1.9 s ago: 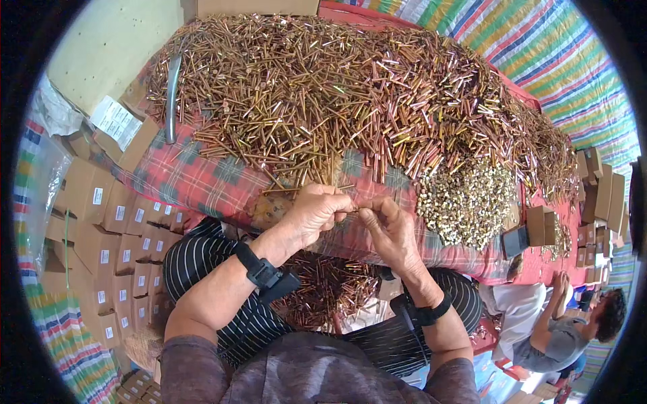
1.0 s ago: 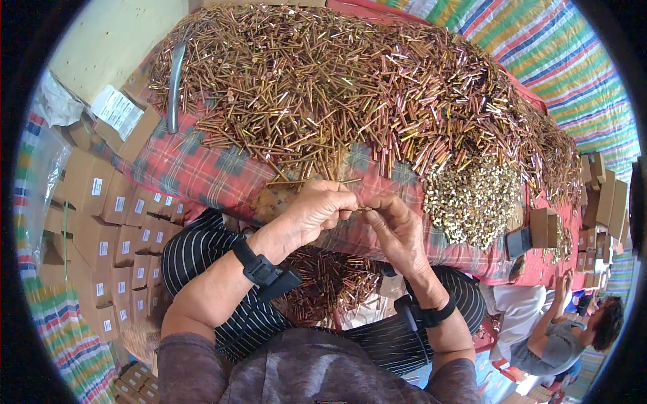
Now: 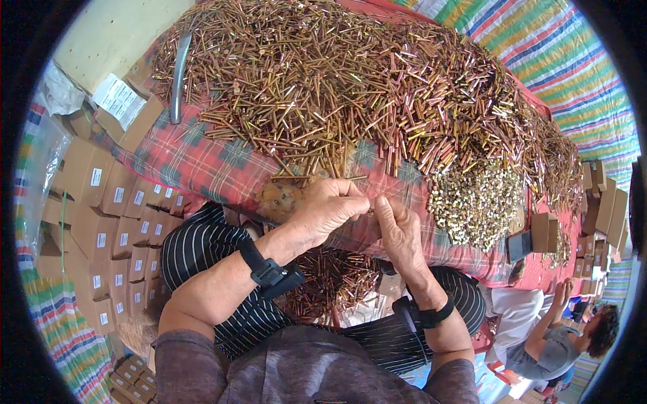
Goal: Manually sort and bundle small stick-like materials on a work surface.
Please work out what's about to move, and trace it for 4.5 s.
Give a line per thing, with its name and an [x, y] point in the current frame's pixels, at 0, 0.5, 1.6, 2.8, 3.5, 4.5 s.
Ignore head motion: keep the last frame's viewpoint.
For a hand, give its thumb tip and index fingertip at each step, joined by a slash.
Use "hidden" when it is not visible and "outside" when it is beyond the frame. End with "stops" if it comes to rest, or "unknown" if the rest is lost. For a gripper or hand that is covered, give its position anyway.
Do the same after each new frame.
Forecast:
brass-colored anchor bolt: hidden hidden [351, 178] [387, 169] [379, 200] [376, 198]
left hand: [366, 204]/[363, 206] [368, 204]/[364, 206] [346, 194]/[352, 186] [386, 169]/[389, 168] [373, 198]/[377, 196] [372, 194]/[377, 196]
right hand: [375, 205]/[379, 215] [377, 204]/[380, 210] [366, 191]/[369, 188] [405, 190]/[406, 180] [398, 213]/[393, 195] [414, 199]/[415, 196]

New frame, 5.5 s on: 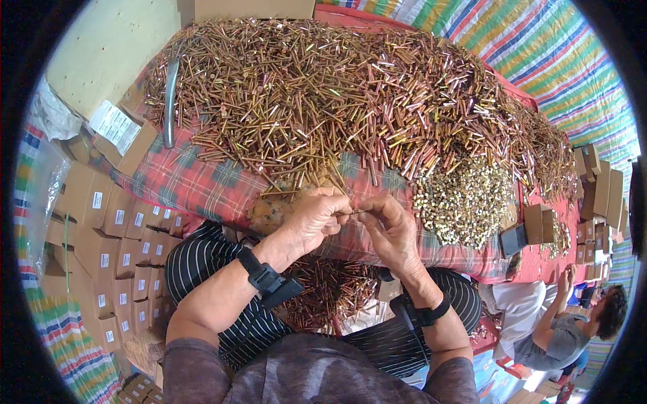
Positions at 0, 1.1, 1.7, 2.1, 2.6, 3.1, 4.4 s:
brass-colored anchor bolt: hidden hidden hidden hidden [346, 186] [351, 185] [359, 202]
copper-colored metal sleeve: hidden hidden hidden hidden [364, 162] [363, 188] hidden
left hand: [348, 208]/[343, 207] [350, 211]/[350, 213] [327, 222]/[324, 217] [295, 196]/[290, 195] [331, 195]/[337, 187] [347, 191]/[348, 185] [354, 200]/[359, 200]
right hand: [363, 216]/[362, 207] [363, 209]/[360, 224] [359, 201]/[367, 198] [347, 199]/[356, 191] [368, 172]/[376, 171] [375, 199]/[372, 183] [401, 196]/[403, 189]

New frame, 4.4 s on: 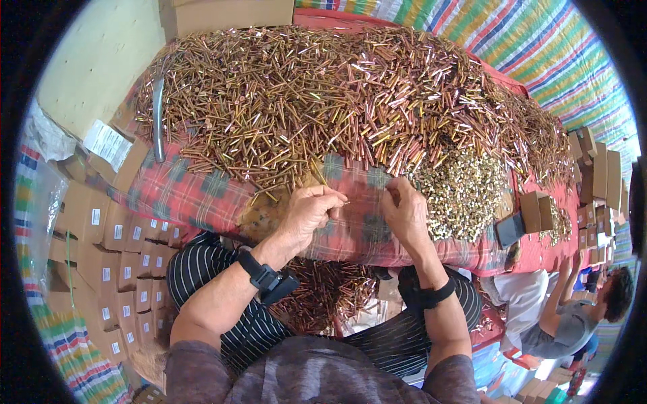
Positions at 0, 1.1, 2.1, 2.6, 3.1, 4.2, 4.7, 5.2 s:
brass-colored anchor bolt: hidden hidden hidden hidden [329, 183] [353, 187] [366, 197] [366, 196]
copper-colored metal sleeve: hidden hidden hidden hidden hidden [380, 181] [376, 193] hidden
left hand: [339, 201]/[344, 201] [342, 205]/[338, 206] [340, 212]/[340, 213] [273, 202]/[275, 198] [324, 178]/[321, 178] [350, 198]/[354, 193] [363, 201]/[365, 198] [360, 203]/[363, 201]
right hand: [389, 194]/[391, 187] [357, 209]/[356, 205] [352, 204]/[356, 227] [329, 192]/[334, 178] [338, 190]/[335, 186] [378, 188]/[380, 170] [389, 188]/[394, 181] [390, 203]/[391, 197]

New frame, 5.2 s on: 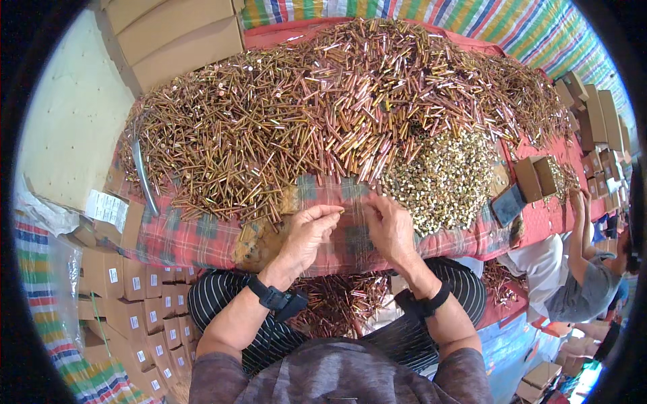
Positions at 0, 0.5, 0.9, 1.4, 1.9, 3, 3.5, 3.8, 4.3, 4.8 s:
brass-colored anchor bolt: [344, 209] [335, 212] [342, 214] [340, 220] [335, 223] [334, 224] hidden hidden hidden hidden
brass-colored anchor bolt: hidden hidden hidden hidden hidden hidden hidden hidden [317, 203] [339, 207]
left hand: [339, 218]/[342, 214] [331, 213]/[335, 210] [333, 215]/[335, 213] [333, 217]/[331, 219] [329, 219]/[329, 216] [330, 221]/[329, 222] [335, 234]/[336, 235] [316, 225]/[316, 216] [323, 206]/[322, 203] [337, 210]/[341, 204]
right hand: [370, 210]/[371, 203] [389, 208]/[386, 202] [348, 218]/[345, 205] [347, 223]/[344, 206] [346, 226]/[340, 212] [339, 222]/[340, 223] [342, 223]/[347, 231] [387, 174]/[397, 174] [388, 174]/[395, 151] [352, 195]/[359, 180]

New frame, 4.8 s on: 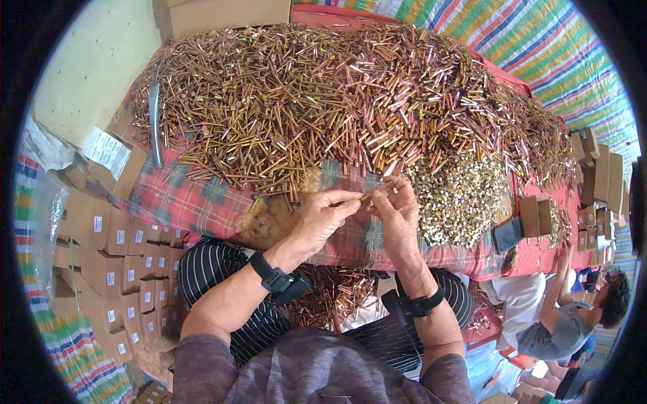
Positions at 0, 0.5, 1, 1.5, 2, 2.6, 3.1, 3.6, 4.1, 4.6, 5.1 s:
brass-colored anchor bolt: [360, 200] [357, 205] [355, 205] [352, 204] [350, 209] [352, 213] [349, 210] [350, 213] [355, 218] [352, 210] [353, 212]
copper-colored metal sleeve: [374, 192] [361, 203] hidden hidden hidden hidden hidden hidden hidden hidden hidden
left hand: [359, 202]/[361, 197] [352, 203]/[356, 200] [350, 203]/[356, 201] [345, 202]/[347, 202] [343, 204]/[342, 205] [345, 208]/[343, 210] [341, 205]/[342, 206] [345, 208]/[340, 209] [348, 211]/[345, 214] stops
right hand: [376, 191]/[384, 178] [371, 202]/[373, 196] [395, 193]/[397, 190] [366, 198]/[363, 200] [357, 211]/[356, 207] [367, 201]/[354, 211] [355, 216]/[358, 203] [356, 218]/[354, 207] [365, 218]/[366, 211] [362, 211]/[363, 206] [357, 212]/[359, 215]

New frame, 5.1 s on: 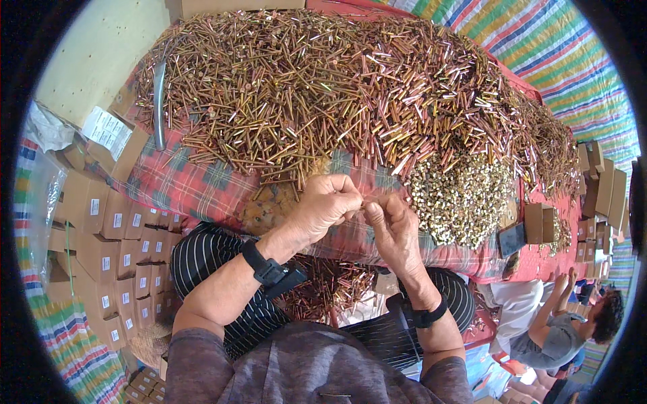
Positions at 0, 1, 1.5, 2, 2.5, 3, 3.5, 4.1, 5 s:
brass-colored anchor bolt: hidden hidden hidden [353, 171] [372, 190] [363, 192] [358, 189] [364, 198] hidden
left hand: [359, 201]/[357, 202] [361, 226]/[358, 230] [307, 164]/[311, 159] [350, 175]/[355, 178] [368, 195]/[372, 186] [356, 190]/[357, 189] [351, 190]/[355, 188] [357, 196]/[357, 195] [362, 215]/[360, 219]
right hand: [369, 206]/[369, 209] [371, 208]/[374, 229] [388, 171]/[399, 166] [382, 188]/[392, 160] [386, 182]/[402, 170] [375, 193]/[376, 198] [405, 182]/[409, 180] [369, 199]/[369, 197] [370, 204]/[373, 212]

